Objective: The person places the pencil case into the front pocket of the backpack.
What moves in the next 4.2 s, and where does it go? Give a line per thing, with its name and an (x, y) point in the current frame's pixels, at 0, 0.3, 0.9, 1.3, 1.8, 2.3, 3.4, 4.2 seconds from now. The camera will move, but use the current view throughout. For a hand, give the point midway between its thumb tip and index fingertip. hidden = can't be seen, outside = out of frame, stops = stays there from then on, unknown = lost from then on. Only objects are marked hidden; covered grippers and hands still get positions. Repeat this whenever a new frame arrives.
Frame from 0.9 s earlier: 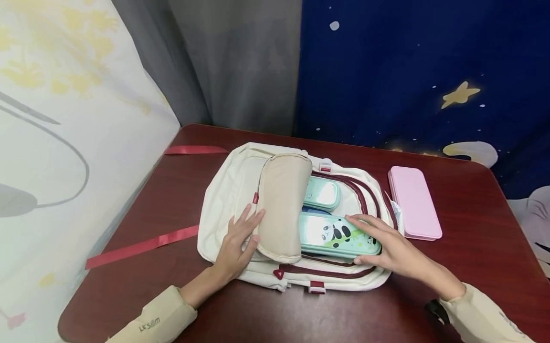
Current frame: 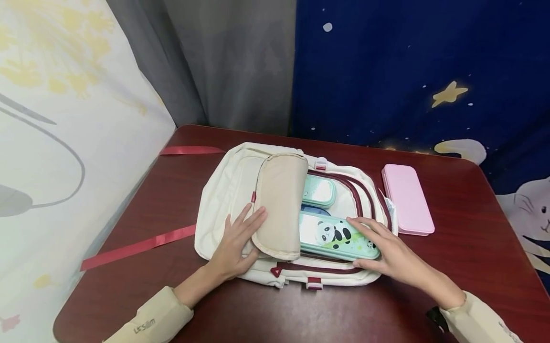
mint green panda pencil case: (336, 235) (337, 235) (331, 235) (317, 224) (314, 229) (315, 231) stops
right hand: (347, 244) (347, 243) (340, 240) (320, 229) (313, 230) (316, 233) (317, 231) (383, 202)

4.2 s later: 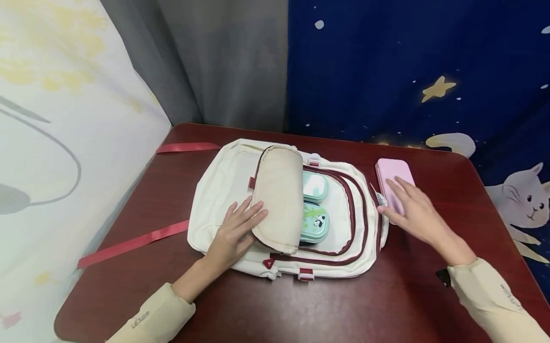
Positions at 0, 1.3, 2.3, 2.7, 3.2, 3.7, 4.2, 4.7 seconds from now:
pink pencil case: (396, 185) (405, 174) (338, 194) (326, 192) (315, 190) (320, 189) stops
right hand: (375, 195) (405, 188) (352, 208) (336, 204) (318, 198) (329, 195) (341, 195) (337, 193)

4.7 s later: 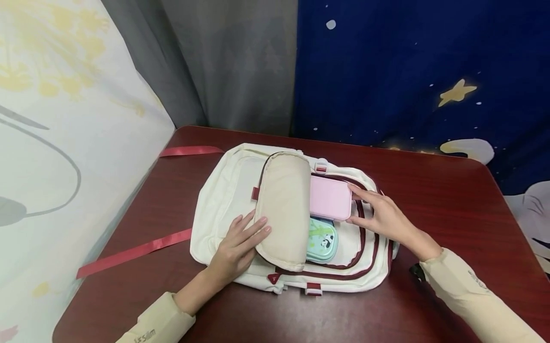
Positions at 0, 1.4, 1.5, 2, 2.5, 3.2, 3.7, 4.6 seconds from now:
right hand: (346, 203) (349, 203) (349, 206) (338, 211) (333, 219) (332, 208) (332, 211) (337, 216)

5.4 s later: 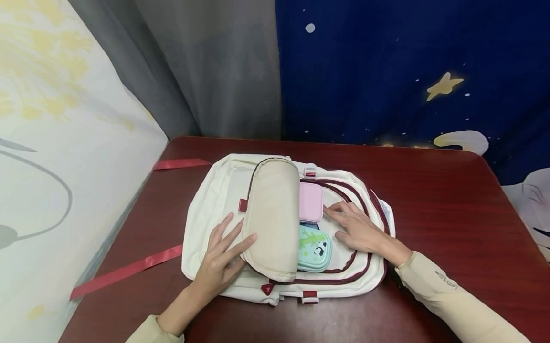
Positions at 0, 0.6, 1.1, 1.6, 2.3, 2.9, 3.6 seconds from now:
left hand: (246, 248) (244, 252) (244, 251) (249, 244) (273, 218) unknown
right hand: (326, 220) (327, 223) (350, 229) (370, 232) (401, 237) (413, 237) (407, 236)

